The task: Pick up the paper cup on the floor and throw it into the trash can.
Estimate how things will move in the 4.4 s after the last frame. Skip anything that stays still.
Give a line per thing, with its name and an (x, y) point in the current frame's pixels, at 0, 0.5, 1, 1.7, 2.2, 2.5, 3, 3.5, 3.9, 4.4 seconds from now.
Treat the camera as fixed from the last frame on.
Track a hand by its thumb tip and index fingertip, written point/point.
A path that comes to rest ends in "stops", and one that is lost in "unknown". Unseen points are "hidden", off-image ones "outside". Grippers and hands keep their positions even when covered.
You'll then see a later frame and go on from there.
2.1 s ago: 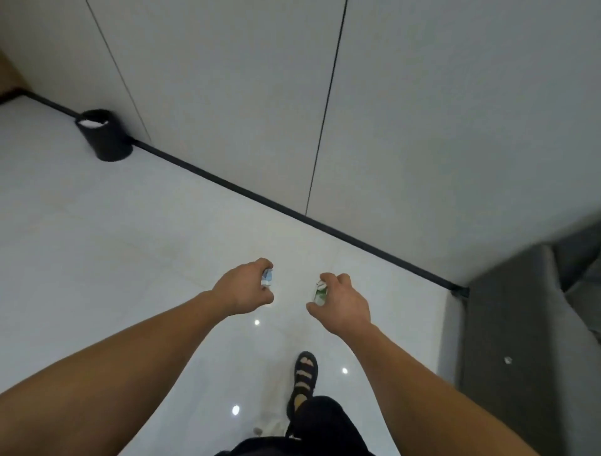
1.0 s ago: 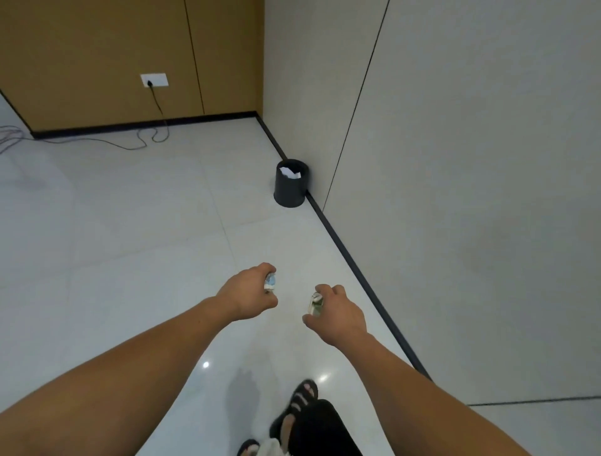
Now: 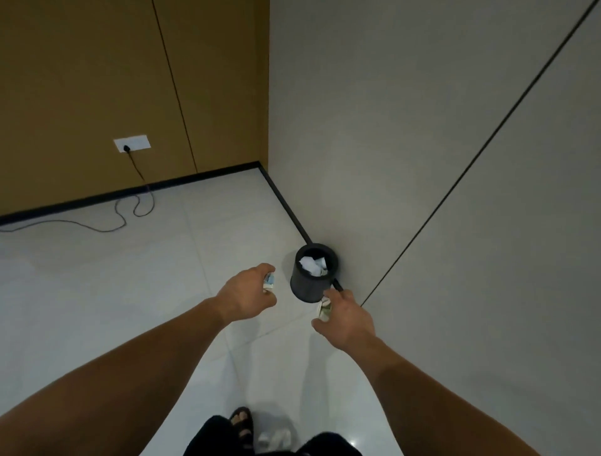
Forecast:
crushed blue and white paper cup: (269, 281) (298, 204) (314, 226) hidden hidden hidden hidden hidden hidden hidden
crushed green and white paper cup: (325, 308) (331, 243) (328, 253) (324, 266) (324, 266) (324, 266) (324, 266) hidden hidden hidden
left hand: (272, 292)/(272, 266) (300, 210)/(300, 199) (315, 227)/(314, 221) (310, 241)/(309, 233) (319, 194)/(321, 186) (332, 178)/(342, 171) (374, 237)/(400, 236) outside outside unknown
right hand: (314, 317)/(324, 289) (324, 233)/(334, 223) (322, 238)/(330, 233) (316, 250)/(328, 246) (328, 202)/(342, 196) (339, 193)/(362, 191) (371, 266)/(400, 286) outside outside unknown

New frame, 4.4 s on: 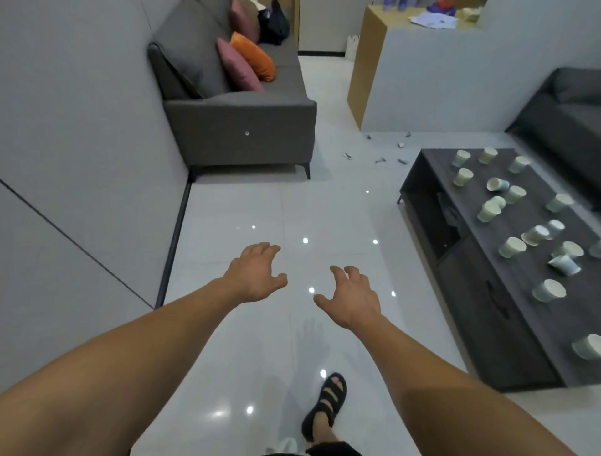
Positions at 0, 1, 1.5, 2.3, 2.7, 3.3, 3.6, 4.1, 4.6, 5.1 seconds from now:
flattened white and blue paper cup: (348, 156) (348, 156) (348, 156) (348, 156) (348, 156) (348, 156) (347, 153) (366, 147) (369, 150) (385, 113)
small crumpled lilac paper scrap: (380, 161) (380, 161) (380, 161) (380, 161) (380, 161) (380, 161) (380, 161) (380, 161) (376, 162) (391, 122)
left hand: (285, 274)/(276, 244) (338, 106)/(335, 97) (366, 72)/(362, 65) (367, 60)/(363, 59) (365, 85)/(359, 86) (351, 141)/(346, 141) (350, 147)/(345, 148) (368, 147)/(367, 147) (371, 150)/(369, 150) (386, 114)/(386, 114)
right hand: (317, 293)/(334, 264) (357, 125)/(369, 116) (384, 86)/(393, 79) (382, 69)/(388, 67) (377, 92)/(380, 93) (348, 150)/(353, 147) (347, 154)/(350, 153) (367, 150)/(373, 149) (376, 160)/(377, 161) (392, 119)/(391, 121)

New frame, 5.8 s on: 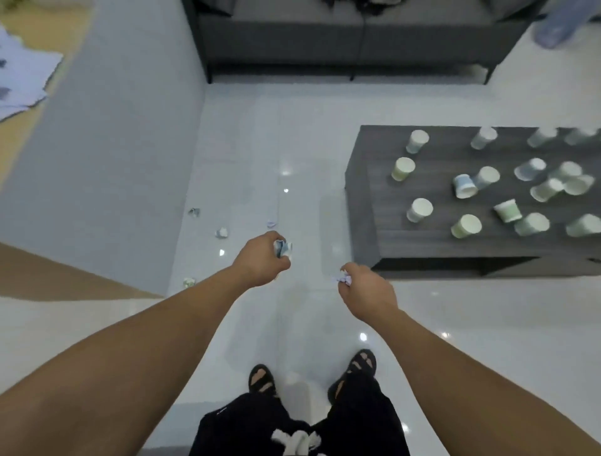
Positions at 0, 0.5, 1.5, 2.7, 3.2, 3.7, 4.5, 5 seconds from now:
flattened white and blue paper cup: (283, 248) outside outside outside hidden outside outside outside
small crumpled lilac paper scrap: (345, 278) outside outside outside hidden outside outside outside
left hand: (287, 256)/(285, 245) (599, 343)/(599, 320) outside outside unknown
right hand: (343, 278)/(342, 268) outside outside outside unknown

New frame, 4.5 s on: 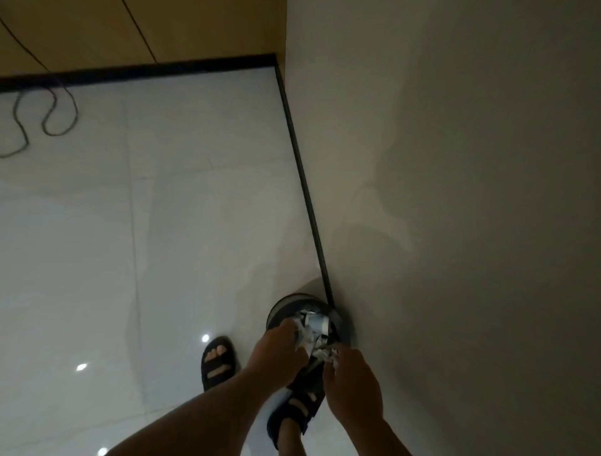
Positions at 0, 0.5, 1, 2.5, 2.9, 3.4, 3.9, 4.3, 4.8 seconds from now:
flattened white and blue paper cup: (300, 334) (297, 326) (274, 335) hidden hidden hidden hidden hidden hidden
small crumpled lilac paper scrap: (329, 355) (314, 347) hidden hidden hidden hidden hidden hidden hidden
left hand: (303, 344)/(298, 327) (302, 343)/(291, 306) (218, 362)/(211, 319) unknown
right hand: (327, 353)/(330, 340) (306, 356)/(320, 341) (276, 358)/(297, 319) unknown

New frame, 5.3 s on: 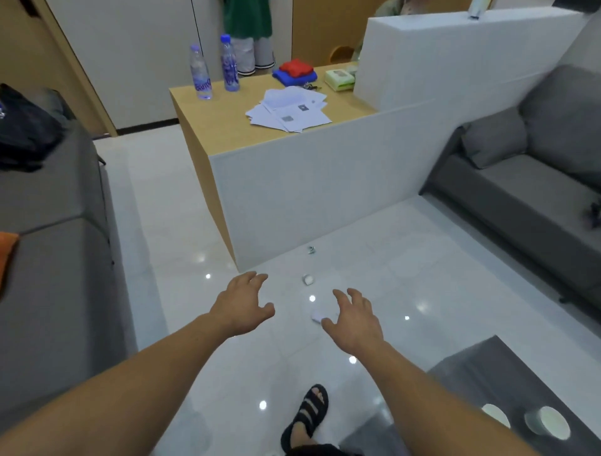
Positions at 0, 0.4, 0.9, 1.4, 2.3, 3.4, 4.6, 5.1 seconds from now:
large crumpled lilac paper ball: (317, 319) (317, 319) (317, 319) (315, 317) (312, 308) (379, 208) outside hidden
small crumpled lilac paper ball: (341, 313) (341, 313) (341, 313) (341, 313) (335, 314) (397, 233) outside hidden
left hand: (272, 302)/(264, 272) (284, 246)/(279, 231) (300, 250)/(298, 243) (319, 302)/(316, 295) (316, 307)/(312, 300) (382, 207)/(385, 203) outside unknown
right hand: (324, 315)/(337, 287) (323, 258)/(332, 242) (314, 267)/(322, 260) (317, 316)/(322, 305) (334, 314)/(336, 311) (396, 231)/(401, 227) outside unknown

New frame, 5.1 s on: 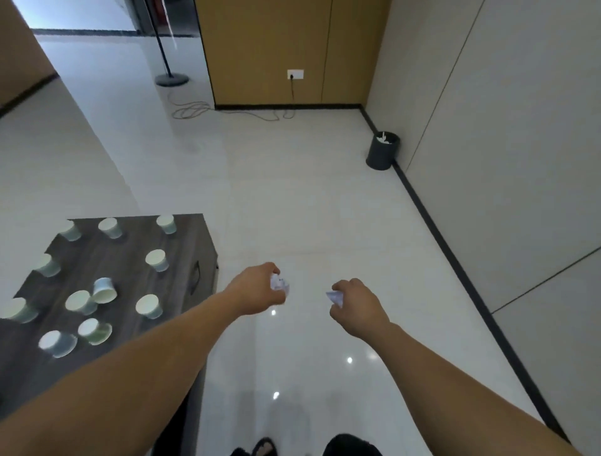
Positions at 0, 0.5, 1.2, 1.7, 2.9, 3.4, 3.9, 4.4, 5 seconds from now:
large crumpled lilac paper ball: (279, 284) (354, 197) (368, 119) (384, 97) (389, 95) (389, 135) (387, 149) stops
small crumpled lilac paper ball: (335, 298) (397, 201) (394, 121) (407, 95) (407, 86) (397, 127) (393, 137) hidden hidden
left hand: (287, 292)/(278, 273) (368, 186)/(359, 179) (376, 105)/(369, 102) (393, 84)/(389, 83) (396, 77)/(393, 79) (392, 120)/(390, 120) (387, 133)/(386, 130) (375, 92)/(369, 90) (366, 66)/(355, 65)
right hand: (337, 305)/(334, 289) (397, 204)/(395, 199) (394, 122)/(394, 121) (407, 95)/(406, 94) (406, 85)/(406, 87) (395, 126)/(395, 128) (392, 139)/(397, 137) (382, 94)/(385, 93) (370, 66)/(365, 63)

